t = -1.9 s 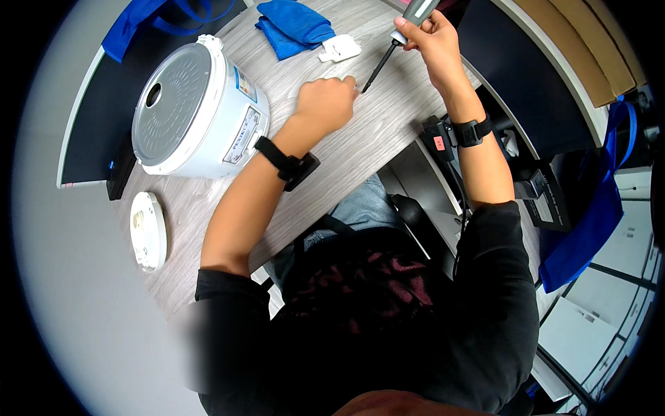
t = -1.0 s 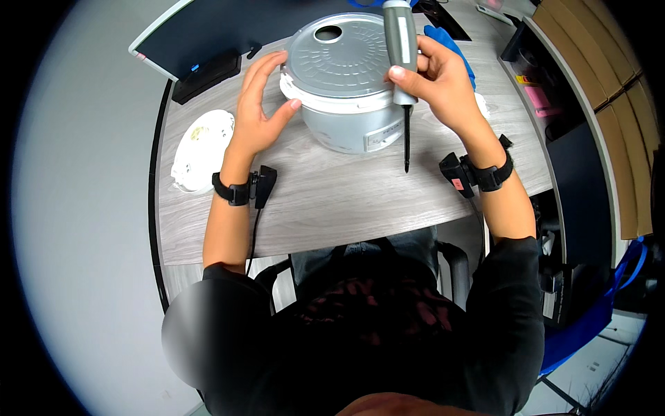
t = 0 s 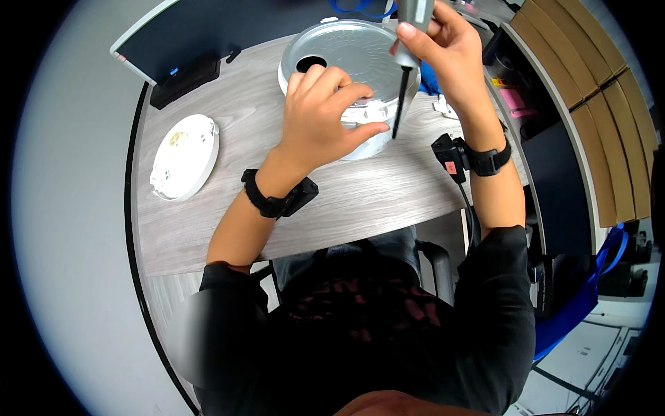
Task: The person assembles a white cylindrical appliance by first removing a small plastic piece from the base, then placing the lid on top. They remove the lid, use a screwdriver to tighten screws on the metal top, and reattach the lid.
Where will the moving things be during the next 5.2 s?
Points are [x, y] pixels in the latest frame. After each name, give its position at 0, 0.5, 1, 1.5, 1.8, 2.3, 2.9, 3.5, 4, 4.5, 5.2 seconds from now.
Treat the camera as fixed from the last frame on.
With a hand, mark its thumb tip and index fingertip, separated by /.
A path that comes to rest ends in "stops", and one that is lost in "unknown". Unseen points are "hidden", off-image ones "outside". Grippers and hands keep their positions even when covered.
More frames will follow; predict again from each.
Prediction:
gray-handled screwdriver: [408, 54] [373, 23] [366, 27] [358, 28] [360, 26] [363, 26] [367, 23] [365, 21] [380, 18] [363, 15] [374, 14]
left hand: [380, 130]/[367, 99] [357, 88]/[362, 82] [358, 92]/[358, 89] [357, 89]/[364, 80] [359, 85]/[361, 84] [361, 85]/[366, 83] [367, 93]/[364, 85] [367, 95]/[362, 89] [370, 96]/[359, 91] [369, 98]/[353, 93] [358, 110]/[355, 100]
right hand: [393, 31]/[395, 8] outside [346, 4]/outside [345, 15]/outside [353, 8]/outside [350, 12]/outside [352, 20]/outside [351, 21]/outside [339, 27]/[343, 6] [330, 30]/outside [343, 20]/outside

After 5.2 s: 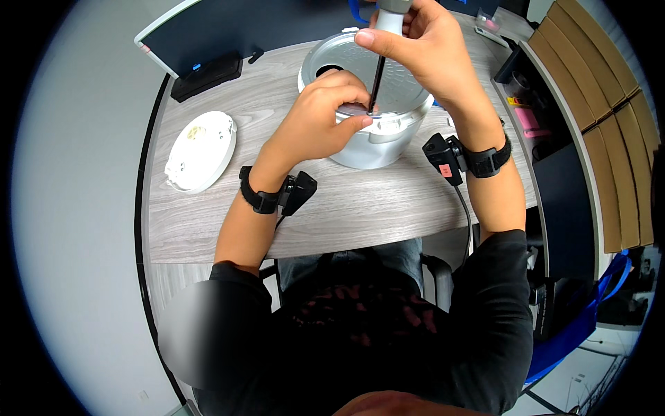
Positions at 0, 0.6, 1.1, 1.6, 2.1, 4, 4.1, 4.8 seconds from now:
gray-handled screwdriver: [388, 29] [393, 29] [383, 38] [386, 34] [419, 57] [486, 125] [481, 120] [439, 87]
left hand: [370, 120]/[367, 111] [371, 119]/[362, 112] [373, 119]/[359, 111] [375, 114]/[360, 107] [368, 142]/[362, 140] [419, 200]/[431, 190] [411, 204]/[425, 194] [323, 113]/[325, 86]
right hand: [358, 34]/[364, 1] [364, 23]/outside [367, 21]/[366, 1] [369, 24]/outside [426, 30]/[417, 23] [484, 103]/[473, 98] [479, 100]/[467, 94] [423, 84]/[418, 85]

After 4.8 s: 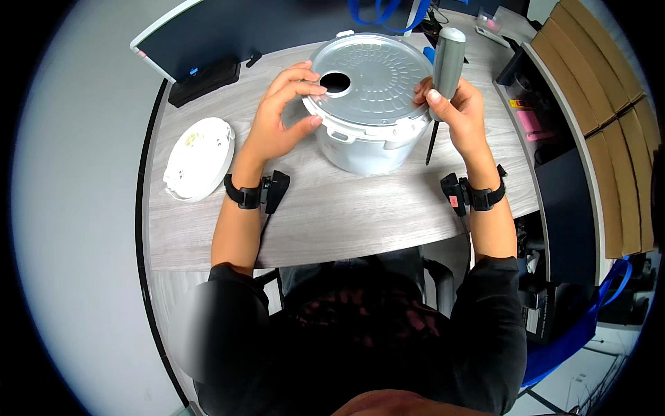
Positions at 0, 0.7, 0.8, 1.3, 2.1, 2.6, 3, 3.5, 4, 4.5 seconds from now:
gray-handled screwdriver: [443, 94] [446, 66] [445, 63] [388, 44] [370, 37] [373, 39] [373, 42] [376, 44] [378, 46] [377, 57]
left hand: [323, 121]/[325, 93] [368, 139]/[358, 114] [370, 133]/[360, 111] [371, 106]/[376, 101] [366, 106]/[374, 98] [369, 122]/[372, 108] [361, 122]/[363, 109] stops
right hand: [426, 91]/[421, 91] [426, 53]/[427, 59] [423, 46]/[422, 48] [362, 11]/[373, 13] [351, 45]/[338, 18] [352, 40]/[346, 17] [354, 39]/[353, 5] [355, 39]/[360, 5] [363, 37]/outside [355, 32]/outside

